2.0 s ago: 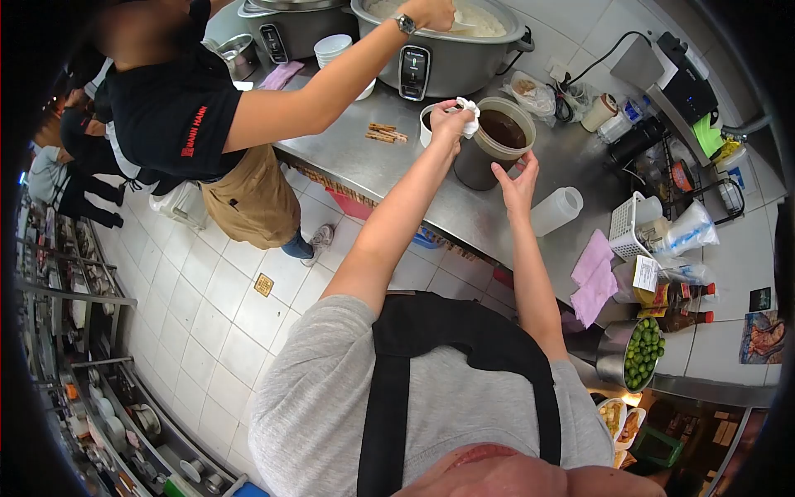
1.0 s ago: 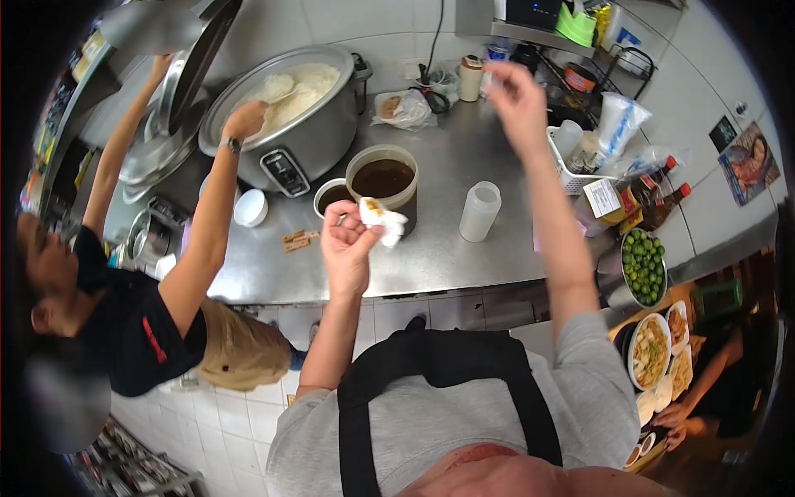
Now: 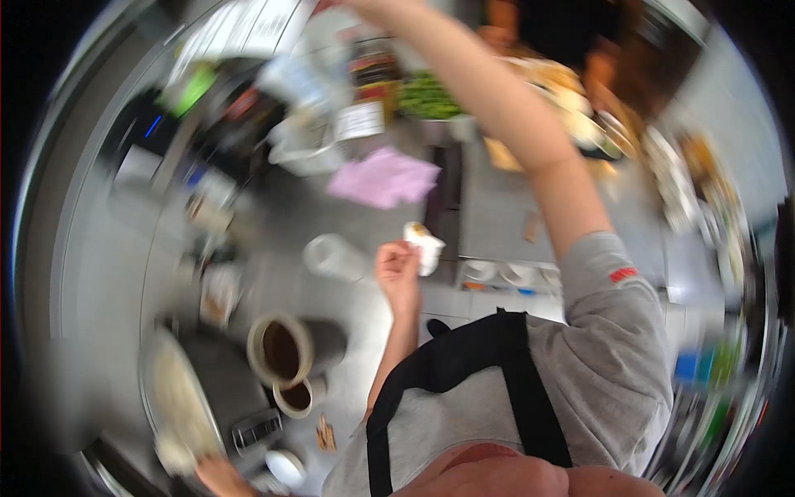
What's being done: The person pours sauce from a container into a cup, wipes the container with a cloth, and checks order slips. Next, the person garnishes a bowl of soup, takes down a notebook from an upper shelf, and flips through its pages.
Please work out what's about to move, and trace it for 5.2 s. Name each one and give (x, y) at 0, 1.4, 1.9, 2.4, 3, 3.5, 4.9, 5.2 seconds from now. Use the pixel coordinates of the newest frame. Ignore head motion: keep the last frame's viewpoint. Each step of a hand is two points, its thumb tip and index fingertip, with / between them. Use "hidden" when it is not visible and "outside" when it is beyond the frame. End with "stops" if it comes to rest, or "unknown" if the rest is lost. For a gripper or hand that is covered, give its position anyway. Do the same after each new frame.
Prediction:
crumpled stained white tissue: (424, 247) (707, 353) (716, 353) (708, 365) hidden hidden hidden hidden
white printed order slip: hidden (658, 457) (683, 453) (702, 426) (696, 459) (639, 452) (392, 380) (381, 391)
white printed order slip: hidden (662, 456) (682, 459) (700, 433) (694, 451) (650, 423) (414, 353) (403, 363)
white printed order slip: hidden (663, 467) (681, 467) (697, 442) (698, 432) (661, 396) outside outside
left hand: (431, 246)/(419, 251) (709, 350)/(708, 349) (718, 349)/(717, 349) (714, 368)/(711, 367) (703, 447)/(687, 447) (645, 436)/(634, 436) (407, 370)/(398, 372) (397, 375)/(387, 377)
right hand: outside (666, 475)/(665, 479) (682, 472)/(681, 475) (696, 450)/(693, 455) (697, 428)/(693, 435) (665, 380)/(664, 389) outside unknown

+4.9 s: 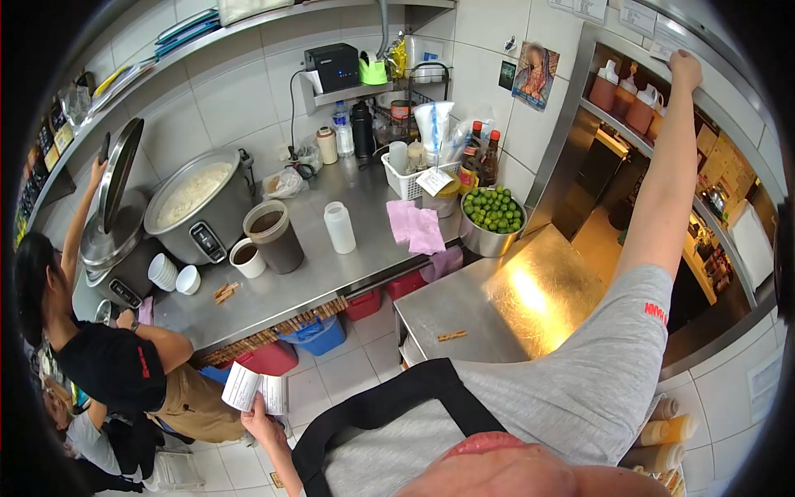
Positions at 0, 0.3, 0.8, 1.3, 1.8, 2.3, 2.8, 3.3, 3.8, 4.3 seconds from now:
white printed order slip: (241, 386) (226, 381) (242, 343) (212, 440) outside outside outside hidden hidden hidden
white printed order slip: (273, 394) (260, 389) (278, 352) (240, 434) outside outside outside hidden hidden hidden
white printed order slip: (662, 52) (668, 32) hidden hidden hidden hidden hidden hidden hidden hidden
left hand: (256, 395)/(251, 388) (246, 388)/(241, 382) (260, 354)/(253, 346) unknown
right hand: (675, 46)/(679, 42) (674, 38)/(680, 33) (652, 24)/(658, 22) unknown

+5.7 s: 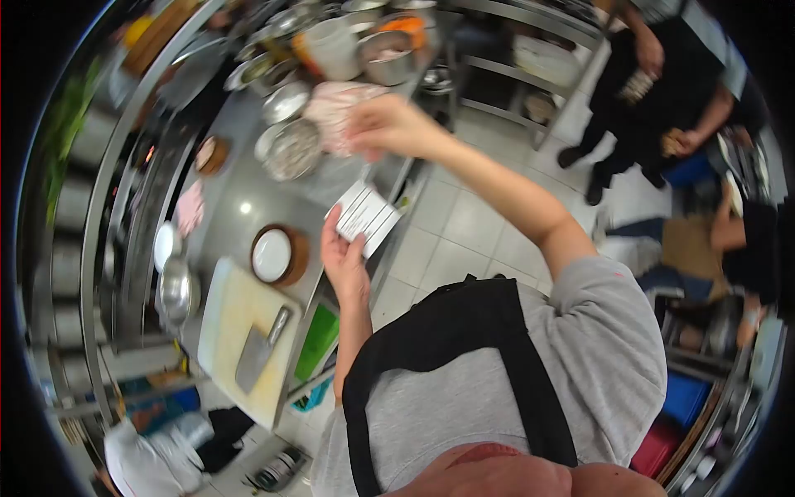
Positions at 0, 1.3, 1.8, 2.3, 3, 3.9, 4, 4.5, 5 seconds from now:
white printed order slip: (364, 217) (614, 295) (598, 320) (635, 441) (651, 492) hidden hidden hidden hidden
left hand: (364, 238)/(339, 206) (611, 281)/(630, 288) (613, 321)/(619, 329) (641, 434)/(641, 443) (661, 485)/(664, 487) outside outside outside outside
right hand: (352, 147)/(352, 144) (612, 305)/(630, 317) (602, 335)/(621, 341) (636, 444)/(643, 445) outside/(661, 494) unknown

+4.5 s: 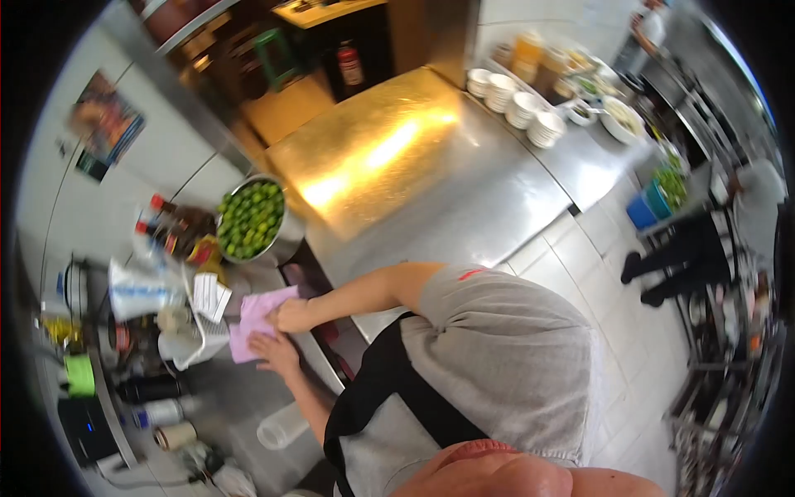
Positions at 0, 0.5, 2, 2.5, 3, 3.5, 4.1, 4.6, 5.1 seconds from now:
left hand: (277, 326)/(252, 332) (302, 338)/(278, 333) (302, 336)/(280, 332) (352, 358)/(324, 352) (594, 226)/(592, 200) unknown
right hand: (285, 326)/(272, 317) (259, 329)/(256, 329) (308, 347)/(286, 340) (412, 333)/(389, 322) (600, 242)/(595, 226) (636, 239)/(634, 227) (619, 202)/(615, 195) (618, 188)/(613, 181) (628, 195)/(624, 190)

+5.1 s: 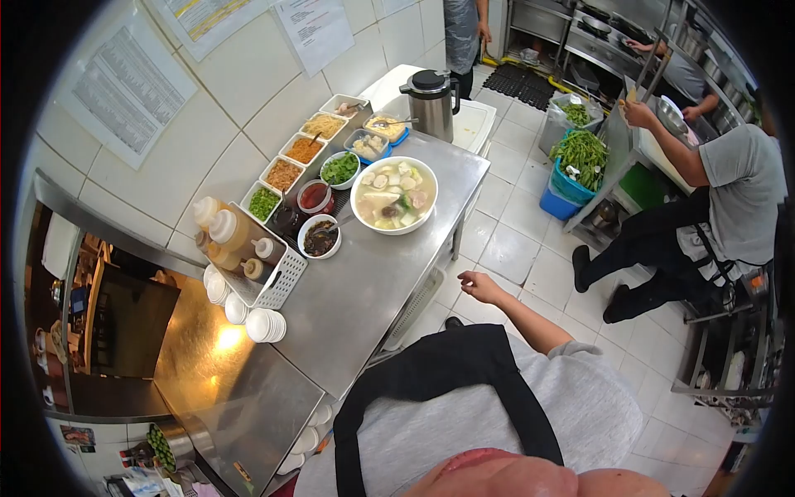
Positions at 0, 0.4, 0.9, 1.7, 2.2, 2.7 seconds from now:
right hand: (461, 289)/(458, 280) (437, 293)/(431, 284) (439, 287)/(434, 281) (423, 260)/(401, 286) (446, 214)/(401, 234) (467, 212)/(455, 207)

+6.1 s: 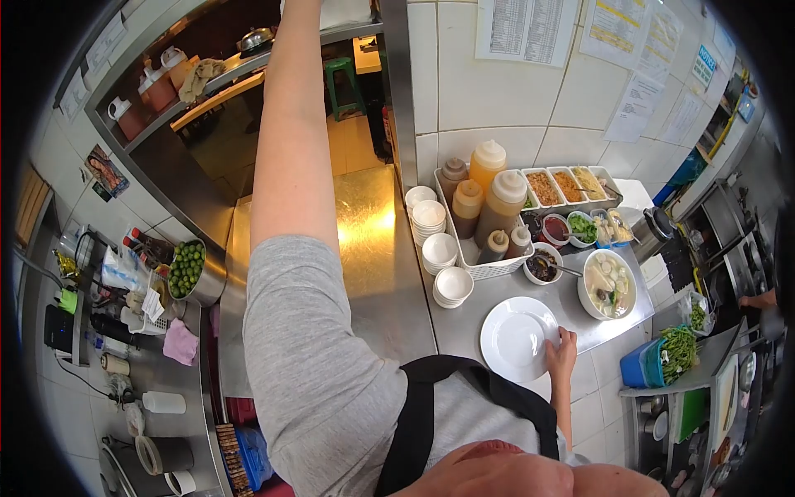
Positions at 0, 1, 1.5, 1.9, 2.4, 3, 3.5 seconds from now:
white paper napkin: hidden hidden (460, 265) (490, 341) (529, 354) (527, 337) (530, 337)

